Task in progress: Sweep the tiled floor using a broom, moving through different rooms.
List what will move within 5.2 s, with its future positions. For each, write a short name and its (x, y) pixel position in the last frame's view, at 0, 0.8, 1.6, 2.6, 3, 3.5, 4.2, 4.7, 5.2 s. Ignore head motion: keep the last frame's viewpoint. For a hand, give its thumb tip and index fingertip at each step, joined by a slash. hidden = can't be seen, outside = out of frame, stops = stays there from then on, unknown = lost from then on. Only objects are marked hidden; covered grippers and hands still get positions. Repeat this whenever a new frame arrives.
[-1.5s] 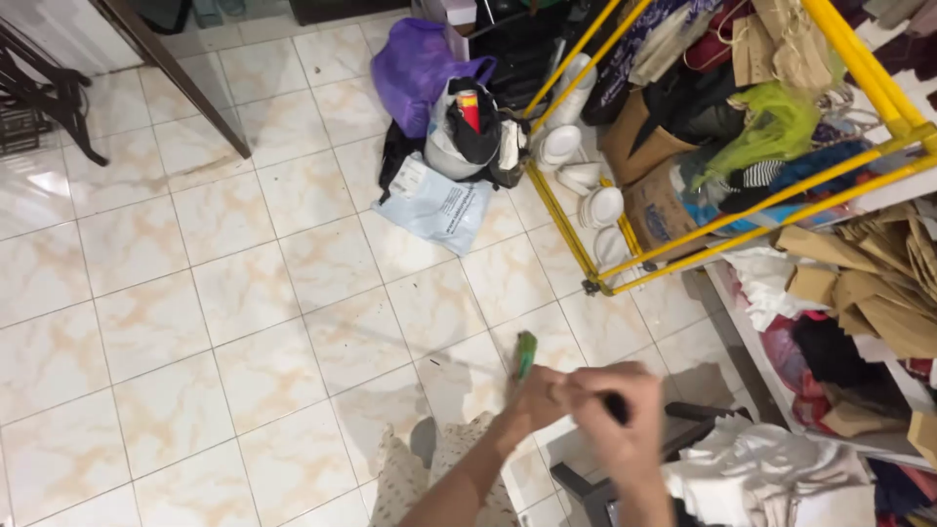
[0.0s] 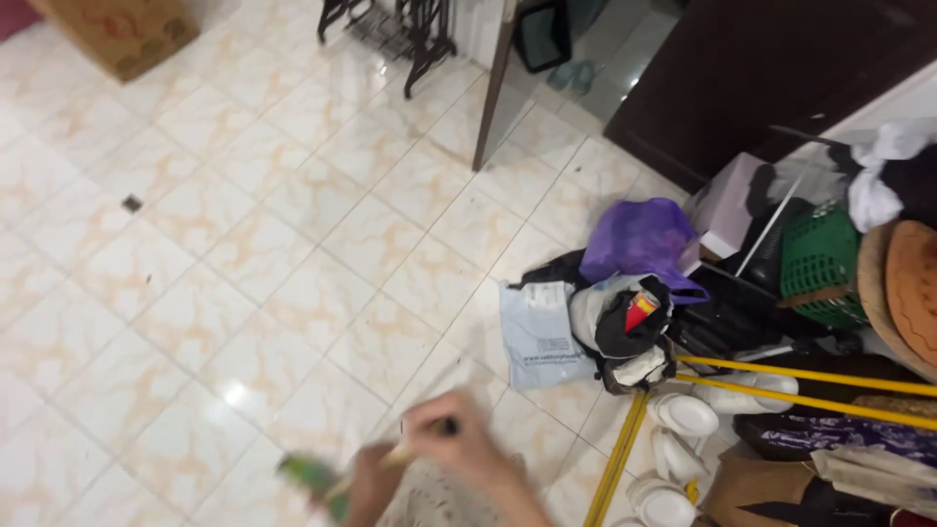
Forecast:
green broom with wooden handle: (351, 480) (454, 343) (189, 425) (159, 318) (331, 226) (320, 287) (296, 192) (376, 156) (359, 52)
left hand: (405, 457)/(399, 450) (507, 314)/(502, 318) (299, 379)/(295, 379) (250, 327)/(246, 321) (401, 255)/(403, 245) (391, 302)/(385, 296) (369, 230)/(365, 223) (429, 217)/(430, 209) (393, 122)/(385, 113)
right hand: (414, 445)/(423, 449) (546, 264)/(576, 290) (301, 306)/(305, 310) (244, 276)/(248, 290) (407, 196)/(403, 202) (411, 231)/(420, 231) (413, 157)/(408, 158) (438, 143)/(436, 145) (380, 72)/(373, 76)

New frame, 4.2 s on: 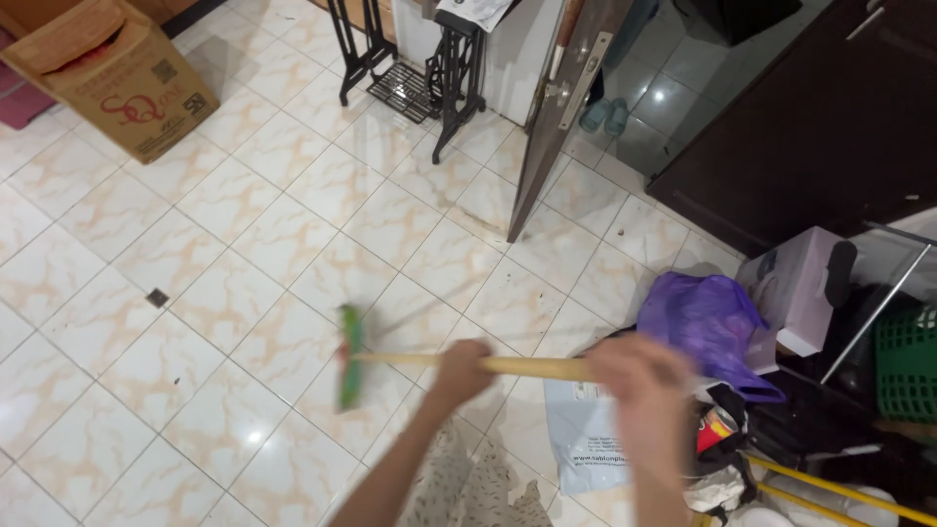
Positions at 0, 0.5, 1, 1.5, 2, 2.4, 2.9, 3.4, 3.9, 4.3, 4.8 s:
green broom with wooden handle: (432, 362) (508, 296) (474, 164) (546, 248) (549, 248) (683, 176) (661, 161) (699, 159) (677, 98) (685, 114) (758, 93)
left hand: (496, 373)/(489, 361) (556, 345)/(555, 334) (500, 223)/(491, 213) (576, 309)/(582, 297) (584, 288)/(576, 285) (674, 212)/(662, 215) (651, 180)/(639, 183) (734, 205)/(733, 206) (674, 143)/(672, 145) (682, 161)/(677, 162) (740, 142)/(727, 146)
right hand: (606, 368)/(602, 371) (631, 341)/(626, 341) (522, 214)/(515, 220) (693, 297)/(687, 303) (689, 221)/(693, 238) (795, 104)/(810, 133) (698, 144)/(724, 149) outside (736, 73)/(737, 75) (755, 39)/(760, 35) (904, 13)/outside

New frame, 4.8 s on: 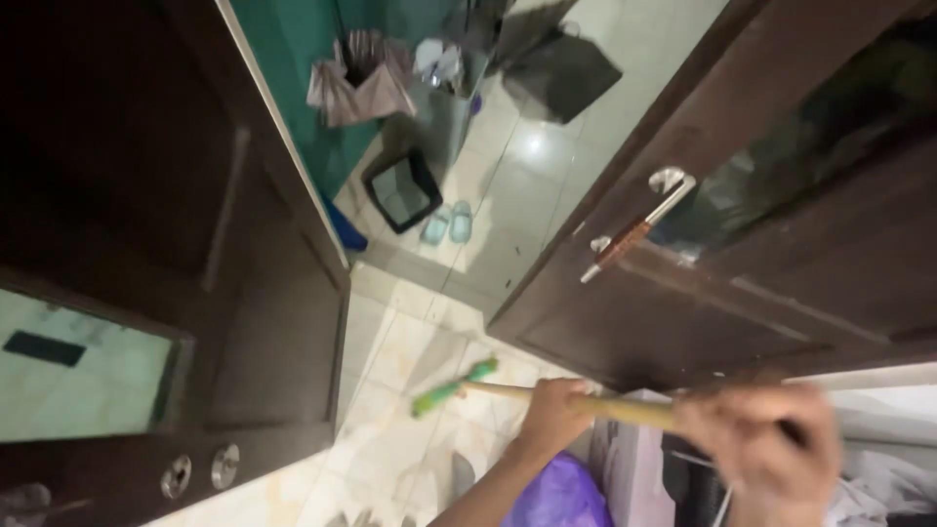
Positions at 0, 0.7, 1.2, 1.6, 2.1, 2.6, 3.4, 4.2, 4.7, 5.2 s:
green broom with wooden handle: (586, 404) (498, 335) (493, 275) (453, 245) (453, 219) (440, 201) (463, 184) (489, 203) (523, 182) (444, 175)
left hand: (591, 395)/(580, 397) (506, 352)/(497, 351) (508, 285)/(503, 289) (465, 271)/(462, 271) (480, 250)/(470, 250) (452, 235)/(443, 234) (476, 237)/(477, 230) (507, 219)/(502, 224) (517, 188)/(523, 181) (461, 193)/(453, 208)
right hand: (711, 423)/(707, 399) (595, 329)/(606, 310) (556, 233)/(555, 249) (525, 216)/(527, 204) (449, 197)/(461, 184) (489, 172)/(484, 182) (513, 198)/(504, 200) unknown

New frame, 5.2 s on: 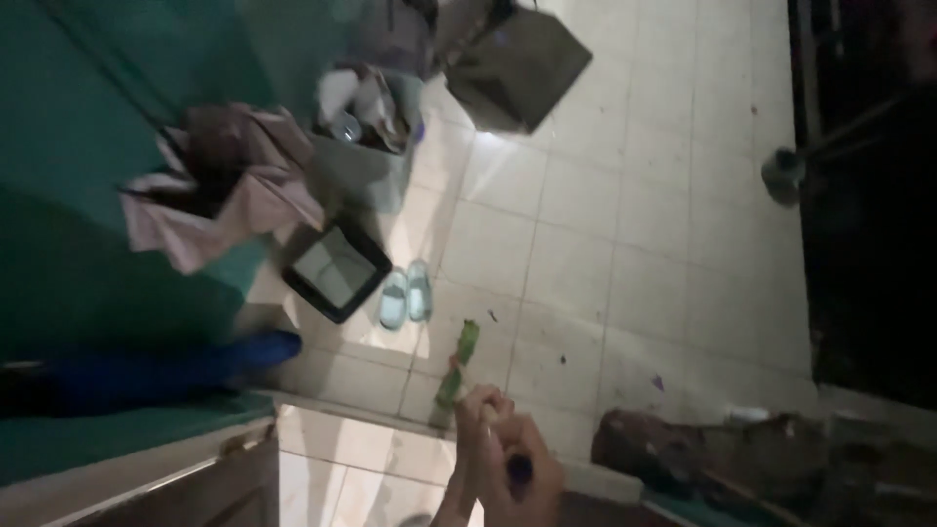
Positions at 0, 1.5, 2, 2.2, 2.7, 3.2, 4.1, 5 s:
green broom with wooden handle: (476, 405) hidden hidden hidden hidden hidden hidden outside

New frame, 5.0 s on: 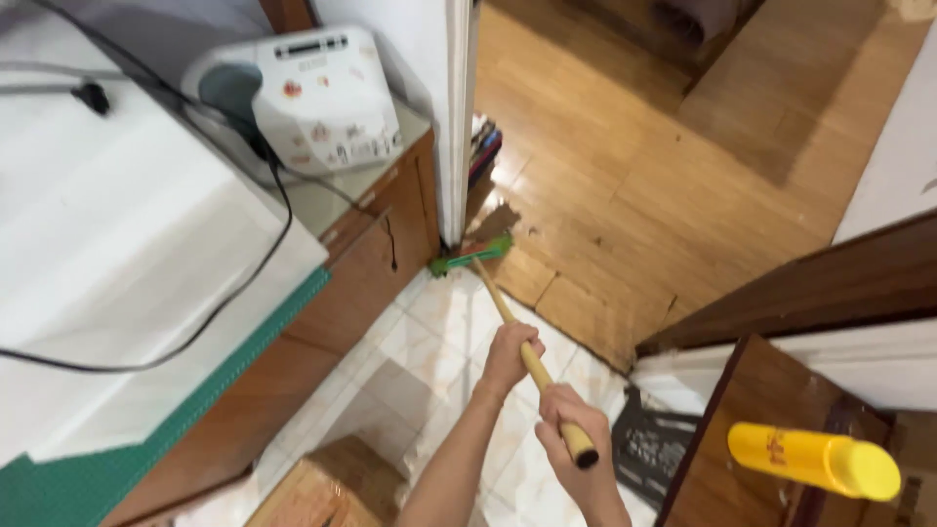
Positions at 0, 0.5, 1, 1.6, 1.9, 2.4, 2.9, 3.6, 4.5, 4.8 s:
green broom with wooden handle: (521, 344) (615, 372) (607, 383) (518, 365) (596, 382) (583, 348) (629, 341) (534, 306) (460, 245) (552, 333)
left hand: (546, 346)/(538, 350) (625, 365)/(616, 365) (614, 384)/(613, 385) (527, 366)/(526, 369) (612, 386)/(600, 391) (588, 367)/(586, 357) (633, 363)/(625, 355) (534, 327)/(526, 318) (467, 273)/(463, 261) (542, 363)/(549, 354)
right hand: (548, 428)/(561, 427) (675, 435)/(675, 440) (669, 427)/(688, 445) (575, 407)/(597, 414) (691, 445)/(732, 461) (625, 404)/(625, 402) (656, 416)/(653, 415) (583, 365)/(578, 364) (489, 267)/(483, 270) (594, 383)/(589, 374)

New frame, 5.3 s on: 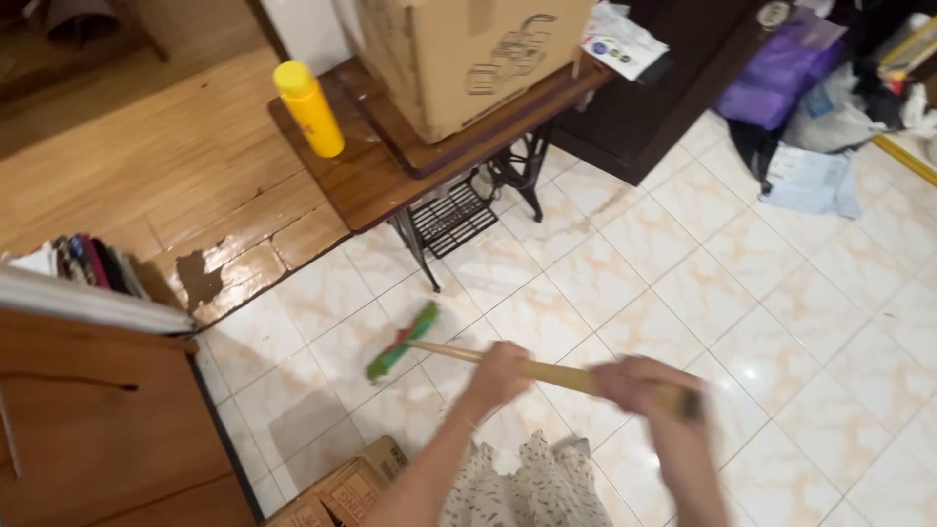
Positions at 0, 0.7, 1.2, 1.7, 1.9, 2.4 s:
green broom with wooden handle: (477, 357) (664, 369) (726, 372) (888, 286) (813, 289) outside
left hand: (527, 378)/(522, 379) (675, 379)/(677, 383) (716, 377)/(714, 375) (885, 294)/(872, 297) (797, 291)/(787, 299) outside/(934, 233)
right hand: (615, 389)/(604, 392) (879, 387)/(874, 405) (890, 403)/(893, 400) outside outside outside

